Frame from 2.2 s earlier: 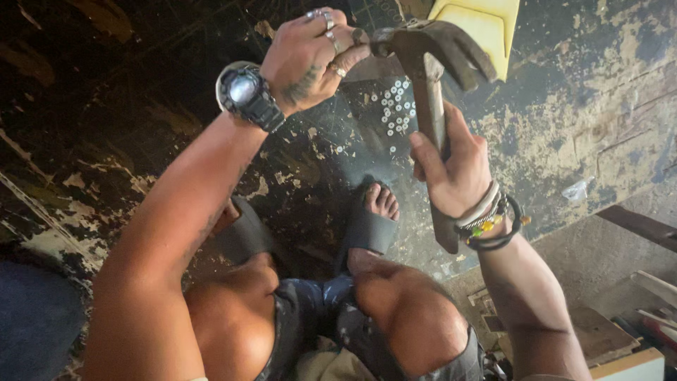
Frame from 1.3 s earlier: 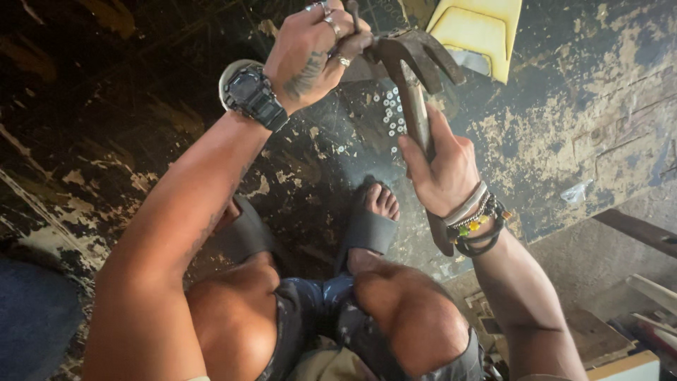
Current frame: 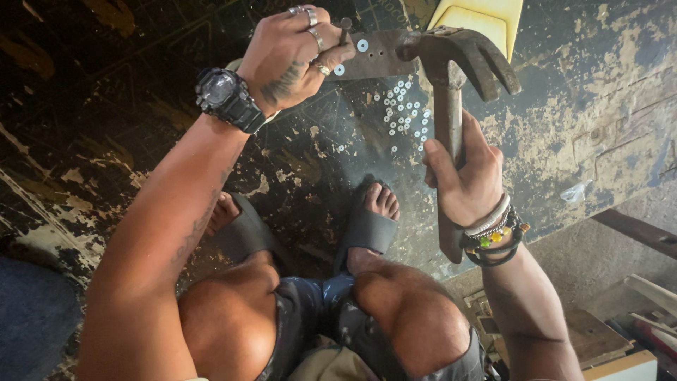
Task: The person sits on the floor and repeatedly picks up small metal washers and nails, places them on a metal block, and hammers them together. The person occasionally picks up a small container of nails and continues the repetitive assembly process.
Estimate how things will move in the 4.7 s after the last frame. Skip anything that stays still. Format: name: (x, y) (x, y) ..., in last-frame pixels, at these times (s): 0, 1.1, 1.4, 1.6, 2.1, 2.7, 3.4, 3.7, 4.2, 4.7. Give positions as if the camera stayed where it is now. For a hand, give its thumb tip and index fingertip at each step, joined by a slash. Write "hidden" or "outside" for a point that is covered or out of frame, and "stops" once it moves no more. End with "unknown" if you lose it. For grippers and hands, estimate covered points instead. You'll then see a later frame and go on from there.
claw hammer with wooden handle: (449, 114) (469, 105) (433, 101) (424, 110) (442, 105) (473, 119) (518, 110) (527, 110) (519, 119) (471, 118)
thin metal punch: (345, 32) (364, 44) (366, 42) (367, 39) (369, 32) (405, 172) (421, 157) (432, 151) (431, 161) (401, 168)
left hand: (344, 53)/(338, 54) (351, 59)/(350, 55) (348, 58)/(354, 57) (347, 60)/(345, 55) (374, 47)/(362, 41) (410, 175)/(400, 164) (397, 165)/(389, 164) (354, 142)/(360, 153) (363, 23)/(338, 26) (379, 165)/(374, 151)
right hand: (431, 141)/(443, 107) (451, 136)/(461, 95) (414, 137)/(424, 97) (420, 160)/(437, 142) (427, 131)/(436, 108) (431, 169)/(446, 114) (462, 140)/(485, 103) (480, 136)/(503, 96) (470, 145)/(492, 110) (421, 153)/(448, 115)

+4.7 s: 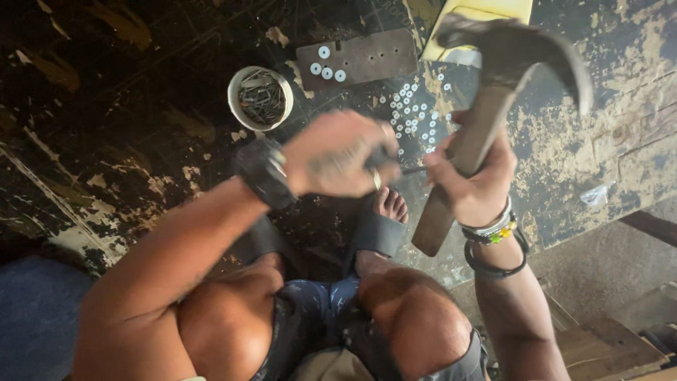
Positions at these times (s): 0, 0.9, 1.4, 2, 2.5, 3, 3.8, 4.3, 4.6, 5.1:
claw hammer with wooden handle: (482, 120) (487, 127) (487, 127) (492, 125) (556, 103) (544, 100) (444, 112) (449, 103) (433, 105) (439, 103)
thin metal punch: (410, 170) (319, 16) (326, 17) (374, 46) (376, 49) (384, 43) (334, 5) (378, 9) (367, 4) (379, 8)
silver metal washer: (340, 75) (340, 75) (340, 75) (340, 75) (340, 75) (340, 75) (340, 75) (366, 47) (364, 46) (375, 42)
left hand: (388, 168)/(384, 154) (331, 27)/(336, 24) (337, 33)/(342, 28) (370, 55)/(371, 42) (370, 60)/(372, 55) (379, 53)/(376, 50) (351, 24)/(358, 28) (386, 21)/(376, 16) (380, 12)/(371, 11) (388, 8)/(374, 14)
right hand: (431, 155)/(458, 116) (444, 155)/(465, 123) (444, 157)/(465, 124) (450, 155)/(471, 121) (516, 179)/(518, 137) (493, 150)/(510, 121) (429, 135)/(440, 119) (431, 129)/(439, 121) (422, 124)/(430, 110) (421, 128)/(431, 105)

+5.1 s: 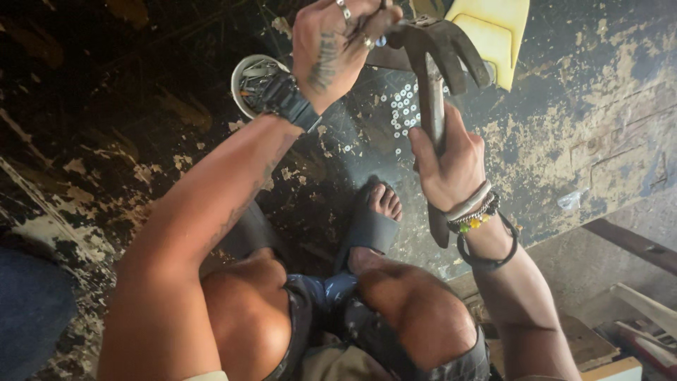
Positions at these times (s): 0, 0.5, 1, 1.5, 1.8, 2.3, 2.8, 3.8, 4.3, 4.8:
claw hammer with wooden handle: (433, 106) (434, 108) (440, 114) (446, 112) (481, 102) (487, 95) (439, 117) (430, 115) (409, 113) (416, 115)
thin metal punch: (383, 8) (367, 13) (351, 18) (373, 11) (381, 23) (380, 23) (377, 44) (367, 15) (349, 7) (352, 8)
silver metal washer: (348, 54) (348, 54) (348, 54) hidden hidden hidden hidden hidden (366, 42) (359, 47)
left hand: (391, 9)/(377, 14) (374, 1)/(371, 3) (362, 30)/(350, 29) (376, 25)/(369, 21) (382, 36)/(372, 25) (381, 34)/(370, 26) (376, 46)/(373, 35) (373, 25)/(364, 21) (362, 11)/(340, 26) (366, 8)/(346, 20)
right hand: (415, 129)/(425, 108) (417, 132)/(426, 114) (422, 136)/(431, 126) (431, 138)/(438, 122) (457, 134)/(463, 113) (463, 126)/(470, 105) (429, 137)/(443, 120) (416, 133)/(425, 123) (400, 139)/(408, 130) (404, 139)/(414, 126)

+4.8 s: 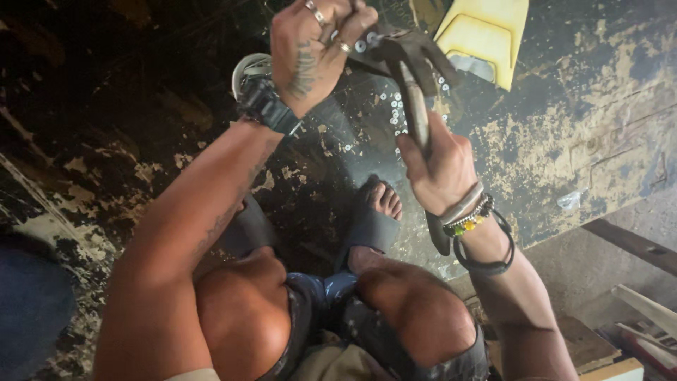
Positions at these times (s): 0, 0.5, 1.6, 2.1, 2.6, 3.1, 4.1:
claw hammer with wooden handle: (417, 114) (438, 114) (449, 115) (457, 106) (445, 88) (458, 74) (431, 120)
thin metal punch: (353, 8) (326, 10) (353, 12) (371, 23) (359, 12) (369, 19) (367, 26)
silver metal washer: hidden (335, 38) (357, 39) hidden hidden hidden hidden
left hand: (367, 8)/(347, 20) (340, 20)/(336, 17) (362, 24)/(359, 18) (370, 33)/(364, 26) (366, 28)/(362, 20) (374, 31)/(366, 26) (365, 40)/(364, 29)
right hand: (405, 139)/(414, 126) (420, 139)/(428, 124) (432, 137)/(439, 139) (440, 129)/(445, 130) (439, 128)/(447, 120) (425, 91)/(439, 85) (424, 143)/(431, 133)

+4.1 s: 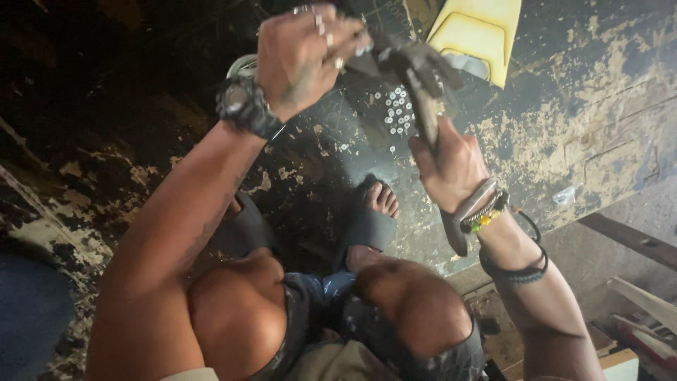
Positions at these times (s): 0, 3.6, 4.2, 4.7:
claw hammer with wooden handle: (426, 119) (445, 110) (448, 106) (435, 94)
left hand: (359, 39)/(358, 28) (345, 14)/(340, 13) (357, 28)/(351, 23) (356, 30)/(348, 23)
right hand: (419, 141)/(427, 131) (428, 133)/(433, 134) (437, 130)/(439, 130) (417, 116)/(428, 72)

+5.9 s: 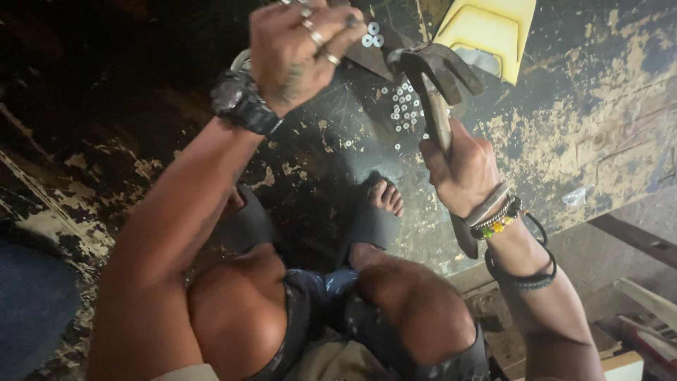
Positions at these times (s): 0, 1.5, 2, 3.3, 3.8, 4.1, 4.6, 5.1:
claw hammer with wooden handle: (438, 121) (409, 114) (413, 147) (355, 191) (360, 190) (374, 187) (395, 195) (395, 195)
thin metal punch: (350, 21) (347, 9) outside hidden hidden hidden hidden hidden
left hand: (353, 19)/(348, 18) (362, 16)/(336, 22) (327, 1)/(312, 18) (376, 87)/(361, 17) unknown
right hand: (429, 146)/(435, 140) (401, 135)/(408, 126) (405, 178)/(412, 159) (319, 192)/(325, 193) (333, 185)/(339, 184) (359, 182)/(361, 171) (344, 134)/(338, 127) (312, 97)/(311, 88)

